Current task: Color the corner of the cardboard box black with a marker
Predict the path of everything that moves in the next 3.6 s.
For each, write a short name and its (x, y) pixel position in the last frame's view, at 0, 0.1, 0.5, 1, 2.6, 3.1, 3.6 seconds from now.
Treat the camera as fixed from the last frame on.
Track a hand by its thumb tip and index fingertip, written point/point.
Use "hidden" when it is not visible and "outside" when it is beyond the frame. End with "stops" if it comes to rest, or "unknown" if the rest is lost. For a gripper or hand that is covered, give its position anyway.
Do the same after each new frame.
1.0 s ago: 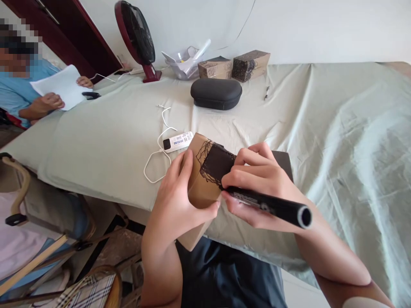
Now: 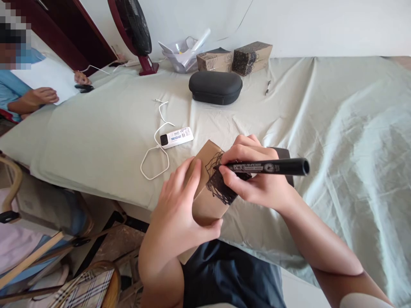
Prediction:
cardboard box with a blackened corner: (209, 188) (208, 190) (211, 189) (207, 189) hidden (196, 186) (202, 179)
black marker: (263, 168) (267, 165) (290, 148) (277, 136) (271, 230) (293, 175) (245, 143)
left hand: (214, 213)/(206, 159) (214, 214)/(206, 159) (210, 217)/(202, 159) (194, 225)/(178, 161) unknown
right hand: (223, 167)/(226, 173) (223, 164)/(228, 169) (234, 151)/(244, 159) (237, 145)/(244, 154) (215, 204)/(229, 196) (243, 154)/(240, 159) (222, 156)/(227, 131)

